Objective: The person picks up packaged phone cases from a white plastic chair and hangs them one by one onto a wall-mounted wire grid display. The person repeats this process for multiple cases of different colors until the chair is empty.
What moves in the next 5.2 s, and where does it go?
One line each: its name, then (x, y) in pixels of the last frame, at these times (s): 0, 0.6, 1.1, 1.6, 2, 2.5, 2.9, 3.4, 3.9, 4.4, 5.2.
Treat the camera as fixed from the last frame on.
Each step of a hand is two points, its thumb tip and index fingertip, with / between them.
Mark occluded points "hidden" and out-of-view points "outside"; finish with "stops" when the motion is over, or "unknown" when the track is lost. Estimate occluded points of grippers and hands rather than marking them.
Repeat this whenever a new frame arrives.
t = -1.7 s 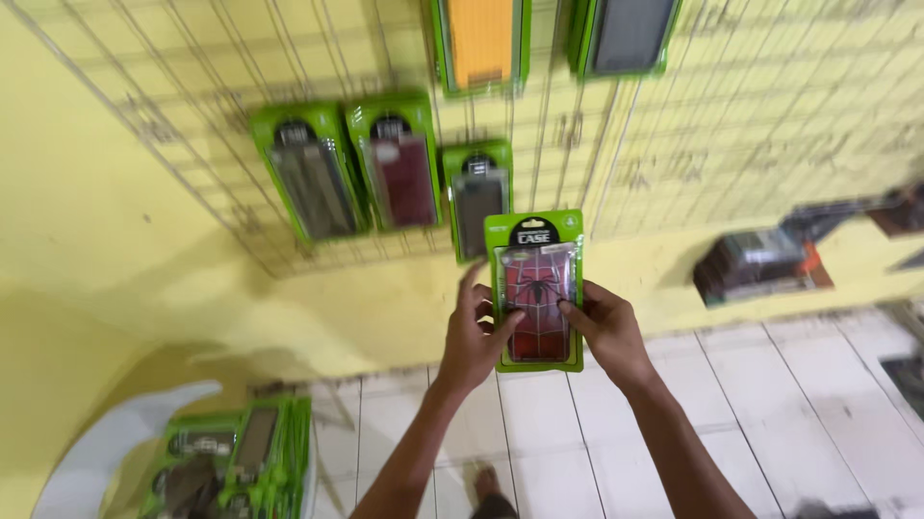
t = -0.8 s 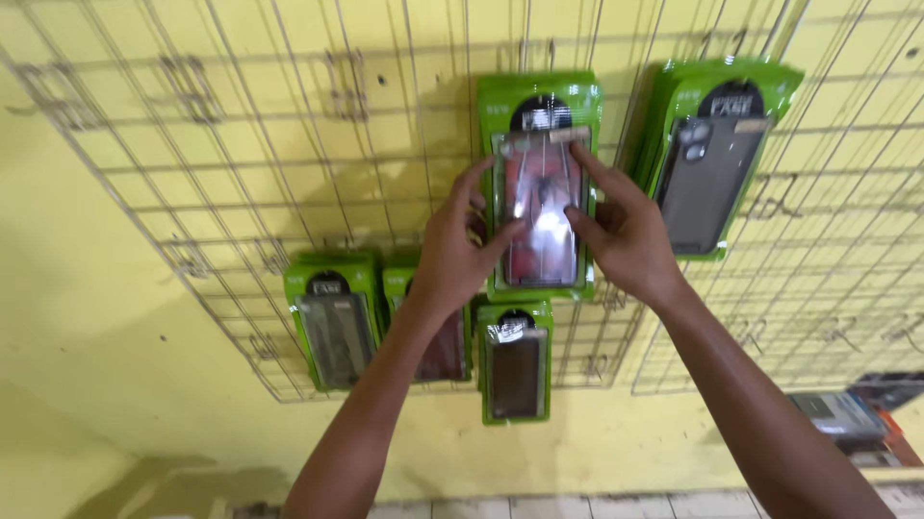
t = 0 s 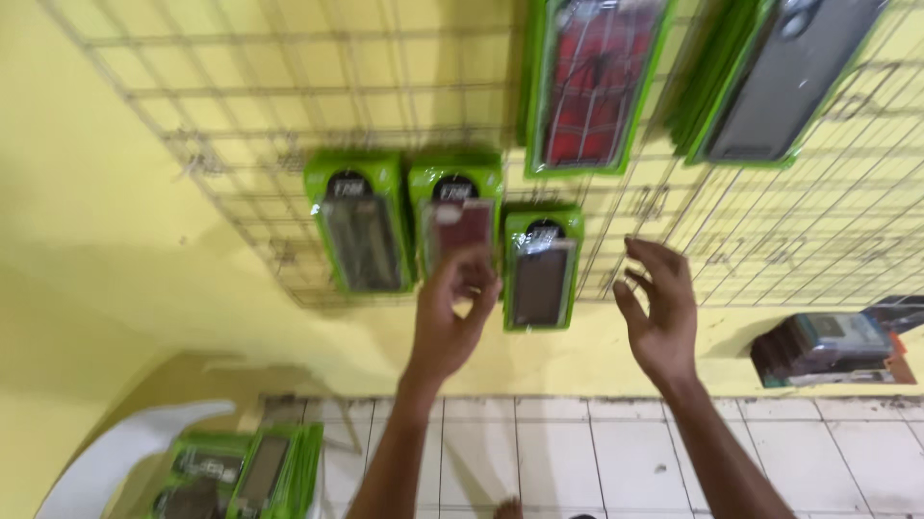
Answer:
clear black-rimmed phone case in green package: hidden outside outside outside outside (213, 517) (160, 499) (120, 509) outside outside outside
brown wiping cloth: (195, 500) (195, 500) (195, 500) (195, 500) (199, 501) outside outside (172, 488) (103, 516) outside outside
left hand: (499, 285)/(488, 252) outside outside outside outside outside outside outside outside outside outside
right hand: (617, 286)/(626, 242) (501, 472)/(493, 452) outside/(279, 518) outside/(177, 505) (223, 516)/(197, 493) outside/(87, 487) outside (158, 510)/(155, 498) outside/(80, 504) outside (204, 517)/(216, 510)

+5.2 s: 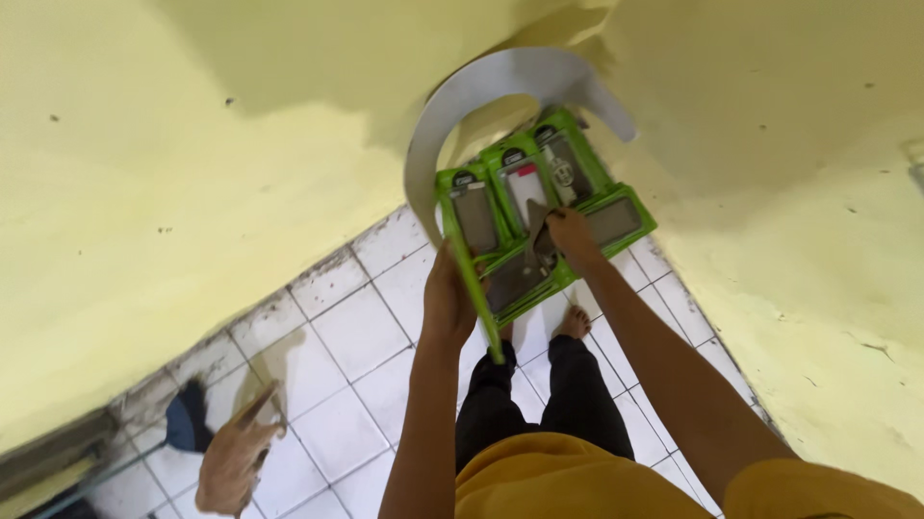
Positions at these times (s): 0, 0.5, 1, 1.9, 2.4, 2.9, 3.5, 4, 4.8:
clear black-rimmed phone case in green package: (471, 281) (517, 272) (776, 429) outside outside hidden hidden hidden hidden
brown wiping cloth: (540, 238) (523, 196) stops
left hand: (447, 237)/(468, 233) (492, 252)/(483, 238) (793, 397)/(771, 389) outside outside unknown
right hand: (549, 217)/(550, 216) (579, 230)/(568, 229) (782, 451)/(750, 433) outside outside outside outside outside (539, 248)/(540, 220)

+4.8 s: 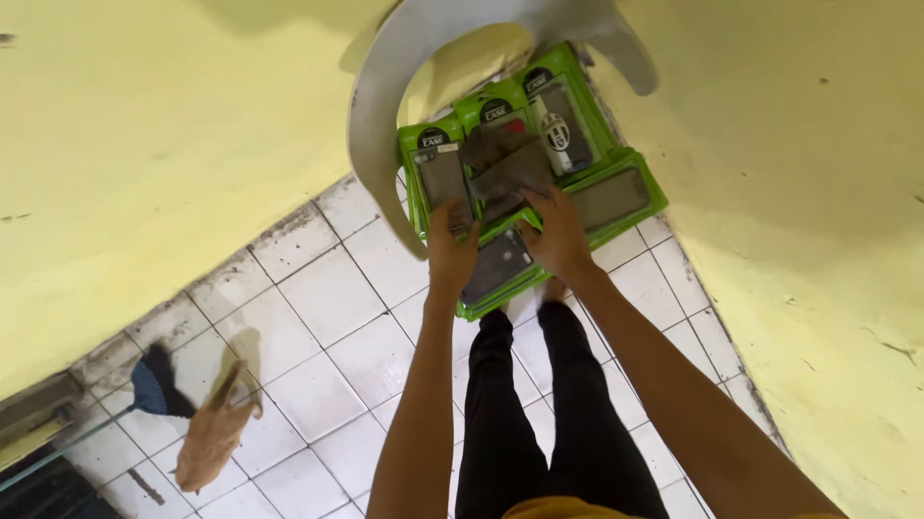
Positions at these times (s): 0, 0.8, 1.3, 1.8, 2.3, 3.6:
brown wiping cloth: (507, 166) (609, 149) (641, 159) (544, 210) (472, 300) (602, 309)
pale phone case with red label in green package: (501, 133) (511, 136) (497, 137) (544, 183) (481, 223) (548, 356)
left hand: (475, 225)/(458, 199) (524, 158)/(479, 143) (497, 140)/(458, 113) (501, 207)/(534, 186) (431, 218)/(476, 196) (532, 324)/(561, 273)
right hand: (519, 224)/(522, 189) (640, 158)/(639, 140) (674, 181)/(668, 157) (533, 246)/(514, 154) (496, 366)/(486, 313) (637, 370)/(626, 326)

